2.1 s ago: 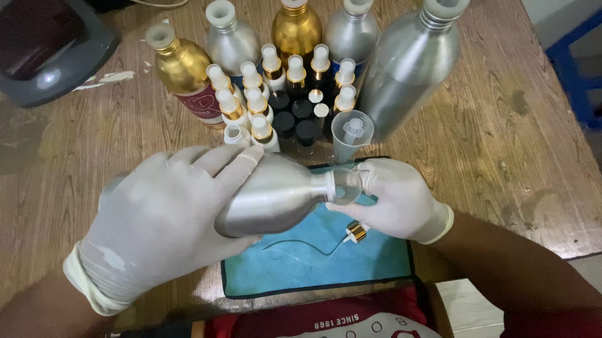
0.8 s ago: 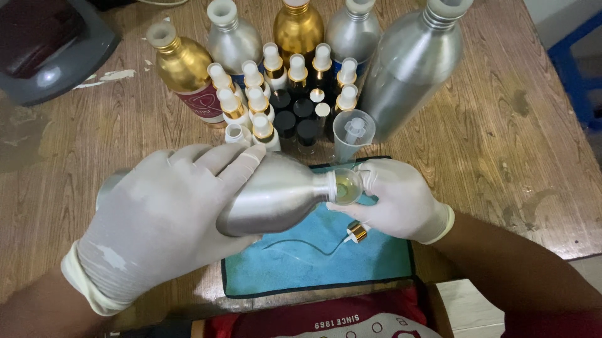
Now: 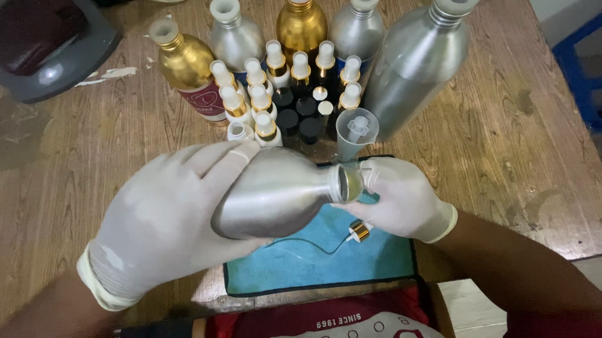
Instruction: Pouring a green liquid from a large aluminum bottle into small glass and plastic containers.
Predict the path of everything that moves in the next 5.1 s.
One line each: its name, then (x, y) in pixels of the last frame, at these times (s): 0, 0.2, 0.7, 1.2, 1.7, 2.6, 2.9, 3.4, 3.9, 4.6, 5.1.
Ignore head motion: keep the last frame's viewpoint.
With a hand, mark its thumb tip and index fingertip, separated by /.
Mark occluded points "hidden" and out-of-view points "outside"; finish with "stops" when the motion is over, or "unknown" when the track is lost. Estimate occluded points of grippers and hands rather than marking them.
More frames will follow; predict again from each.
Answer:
large aluminum bottle: (240, 195) (239, 198) (217, 200) (223, 194) (224, 197) (225, 196) (225, 196) (231, 196) (228, 198) (222, 222) (225, 222)
white plastic bottle cap: hidden hidden hidden hidden hidden (365, 183) (368, 183) (406, 216) (352, 213) (200, 205) (205, 202)
small clear measuring cup: (348, 184) (341, 186) (323, 185) (325, 188) (328, 191) (344, 185) (346, 186) (346, 186) hidden hidden hidden
left hand: (262, 236)/(254, 143) (258, 237)/(222, 143) (259, 244)/(209, 158) (257, 240)/(200, 155) (256, 243)/(197, 157) (257, 243)/(198, 158) (258, 244)/(198, 158) (263, 244)/(207, 157) (260, 248)/(205, 159) (261, 256)/(241, 180) (261, 255)/(235, 164)
right hand: (335, 207)/(337, 181) (333, 202)/(331, 180) (339, 196)/(335, 175) (343, 195)/(335, 171) (341, 200)/(337, 177) (349, 205)/(352, 181) (363, 200)/(373, 189) (398, 231)/(414, 235) (305, 191)/(301, 177) (218, 237)/(227, 231) (208, 235)/(186, 179)

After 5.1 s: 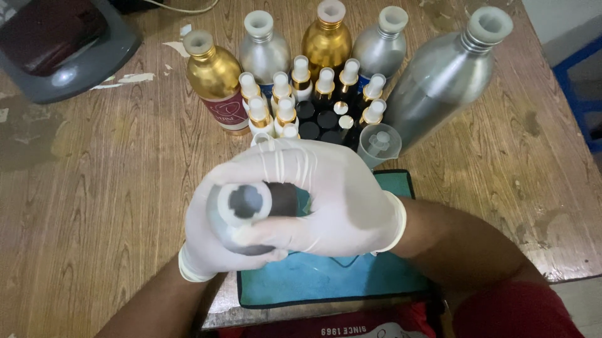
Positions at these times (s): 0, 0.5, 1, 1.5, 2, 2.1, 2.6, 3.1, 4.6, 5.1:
large aluminum bottle: (248, 223) (250, 221) (257, 223) (257, 219) (257, 220) (255, 221) (258, 228) (257, 228) (247, 216) (133, 143)
white plastic bottle cap: (245, 202) (254, 212) (255, 211) (254, 210) (254, 215) (253, 214) (256, 216) (256, 214) (243, 212) (25, 73)
left hand: (281, 257)/(260, 168) (274, 256)/(249, 174) (283, 260)/(272, 195) (281, 261)/(266, 168) (271, 263)/(261, 170) (288, 260)/(285, 219) (284, 265)/(272, 196) (283, 264)/(274, 205) (272, 269)/(240, 171) (191, 174)/(96, 116)
right hand: (243, 234)/(224, 180) (247, 260)/(231, 192) (257, 251)/(216, 200) (250, 244)/(223, 173) (258, 252)/(207, 172) (261, 255)/(217, 165) (280, 236)/(217, 182) (270, 236)/(222, 186) (322, 183)/(304, 121) unknown

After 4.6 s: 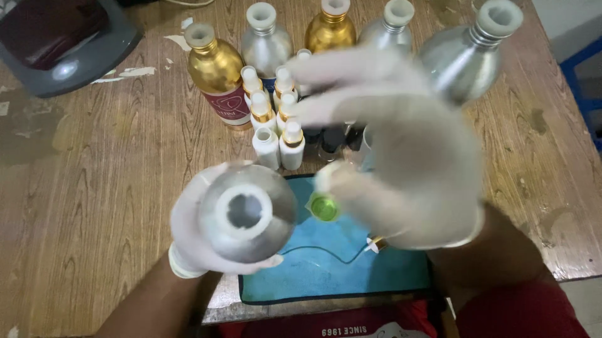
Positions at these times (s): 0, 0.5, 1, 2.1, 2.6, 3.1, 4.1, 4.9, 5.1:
large aluminum bottle: (248, 214) (133, 139) (182, 113) (190, 108) (197, 102) stops
large aluminum bottle: (456, 66) (456, 66) (456, 66) (456, 66) (456, 66) (456, 66) (538, 84) (483, 175) (482, 173)
white plastic bottle cap: (244, 210) (20, 64) (125, 47) (142, 48) (149, 41) stops
white plastic bottle cap: (499, 18) (499, 18) (499, 18) (499, 18) (499, 18) (499, 18) outside outside hidden
left hand: (272, 267)/(241, 168) (191, 171)/(94, 110) (224, 138)/(146, 94) (222, 143)/(133, 91) (219, 152)/(113, 103) (296, 223)/(297, 197) (378, 162)/(405, 119) (488, 166)/(528, 143) (511, 145)/(545, 126)

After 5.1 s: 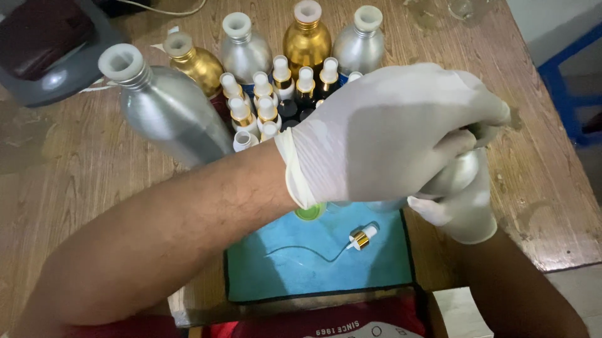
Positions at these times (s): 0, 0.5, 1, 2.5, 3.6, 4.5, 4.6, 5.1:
large aluminum bottle: (446, 176) (447, 180) (446, 171) (450, 159) (438, 164) (421, 184) (423, 185) (428, 185)
white plastic bottle cap: (509, 94) (475, 139) (473, 135) (471, 127) (295, 198) (282, 199) stops
left hand: (470, 149)/(498, 130) (460, 143)/(498, 113) (462, 150)/(519, 101) (486, 157)/(512, 73) (291, 215)/(303, 188) (279, 214)/(289, 196) stops
right hand: (415, 199)/(435, 130) (411, 194)/(433, 137) (432, 173)/(426, 136) (404, 205)/(424, 138) (400, 209)/(445, 131) (401, 211)/(410, 146) (406, 212)/(411, 146) (415, 219)/(410, 146)

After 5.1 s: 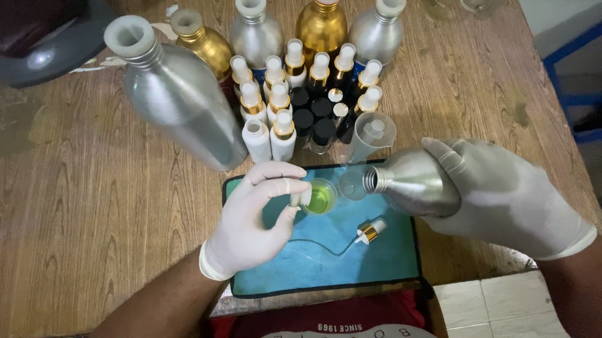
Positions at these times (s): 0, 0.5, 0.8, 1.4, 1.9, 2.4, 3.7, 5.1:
white plastic bottle cap: (300, 194) (300, 195) (300, 195) (301, 195) (301, 194) (303, 189) hidden (491, 142)
left hand: (291, 209)/(302, 186) (293, 208)/(304, 187) (293, 207)/(304, 187) (293, 207)/(304, 187) (294, 207)/(305, 187) (292, 200)/(304, 177) (526, 190)/(504, 204) (517, 158)/(532, 95)
right hand: (427, 216)/(427, 140) (425, 217)/(426, 138) (429, 218)/(429, 143) (431, 217)/(430, 144) (429, 216)/(429, 142) (416, 219)/(431, 143) (405, 211)/(419, 166) (404, 196)/(434, 129)

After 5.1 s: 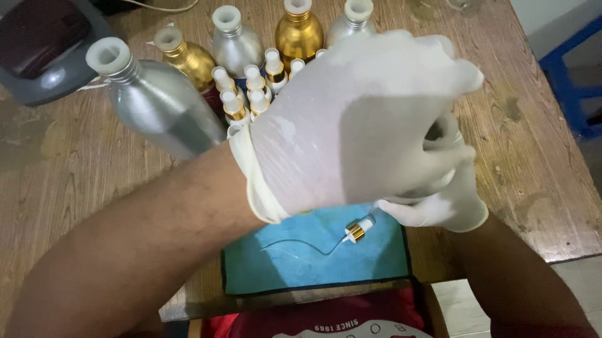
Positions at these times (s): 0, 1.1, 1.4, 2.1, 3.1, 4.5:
large aluminum bottle: (425, 183) (427, 179) (423, 177) (421, 73) (400, 75) (400, 75)
white plastic bottle cap: (437, 131) (441, 135) (436, 139) (474, 0) (444, 17) (444, 17)
left hand: (460, 145)/(470, 86) (449, 145)/(489, 79) (447, 173)/(481, 98) (290, 228)/(295, 202) (302, 226)/(302, 189) (307, 221)/(307, 169)
right hand: (387, 192)/(412, 126) (383, 206)/(403, 127) (390, 210)/(405, 125) (391, 104)/(445, 53) (397, 132)/(409, 69) (333, 200)/(335, 184)

